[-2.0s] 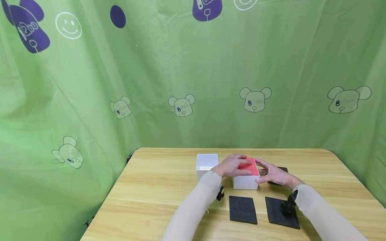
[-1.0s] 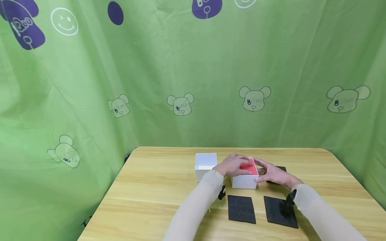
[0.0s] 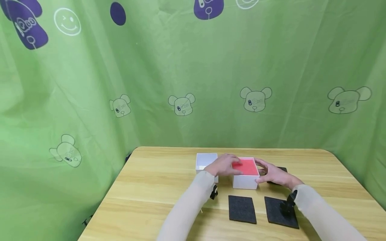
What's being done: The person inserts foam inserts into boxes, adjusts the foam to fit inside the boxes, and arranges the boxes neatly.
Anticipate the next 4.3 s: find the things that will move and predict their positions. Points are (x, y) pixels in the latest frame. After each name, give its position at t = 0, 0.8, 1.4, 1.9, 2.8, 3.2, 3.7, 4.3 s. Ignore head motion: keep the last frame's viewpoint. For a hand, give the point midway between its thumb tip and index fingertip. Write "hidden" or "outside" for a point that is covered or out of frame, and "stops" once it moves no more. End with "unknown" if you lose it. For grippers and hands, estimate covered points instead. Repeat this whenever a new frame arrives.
left hand: (252, 168) (248, 169) (247, 171) (245, 171) (240, 166) (221, 160) (209, 161) (210, 162)
right hand: (262, 168) (262, 168) (262, 168) (262, 168) (262, 168) (264, 166) (280, 172) (285, 172)

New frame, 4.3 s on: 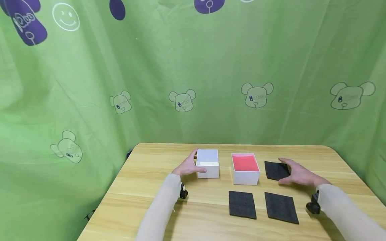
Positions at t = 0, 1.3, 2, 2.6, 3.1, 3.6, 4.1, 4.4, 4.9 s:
black foam square: (278, 171) (277, 174) (277, 173) (280, 168) (272, 165) (254, 160) (233, 158) (223, 156) (215, 157)
right hand: (286, 169) (284, 172) (282, 171) (286, 166) (278, 163) (260, 159) (240, 156) (231, 155) (224, 156)

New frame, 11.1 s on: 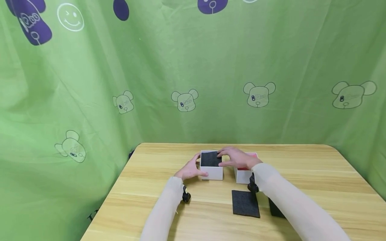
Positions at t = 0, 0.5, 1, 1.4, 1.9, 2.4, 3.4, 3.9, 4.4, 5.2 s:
black foam square: (276, 210) (276, 210) (276, 210) (276, 210) (276, 210) (276, 210) (276, 210) (279, 201) (279, 200) (276, 190)
right hand: (227, 160) (224, 160) (224, 160) (224, 160) (238, 159) (263, 166) (283, 199) (282, 200) (283, 201) (280, 192)

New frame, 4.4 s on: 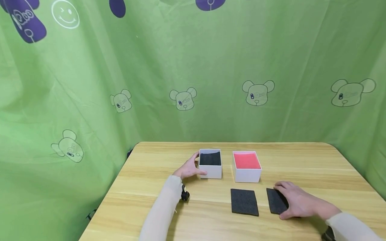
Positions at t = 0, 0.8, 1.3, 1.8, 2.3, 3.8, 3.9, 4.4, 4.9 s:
black foam square: (279, 202) (275, 192) (271, 183) (261, 174) (246, 165) (218, 157) (217, 157) (215, 157) (212, 155)
right hand: (282, 199) (279, 190) (276, 181) (266, 172) (252, 164) (226, 156) (225, 156) (223, 156) (220, 154)

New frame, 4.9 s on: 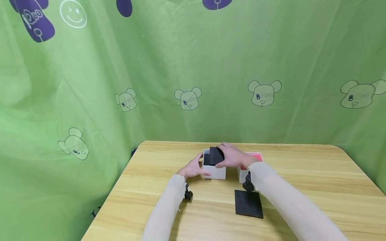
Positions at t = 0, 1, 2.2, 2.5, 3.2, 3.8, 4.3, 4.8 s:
right hand: (225, 155) (218, 157) (217, 156) (217, 157) (222, 157) (223, 158) (227, 158) (230, 158)

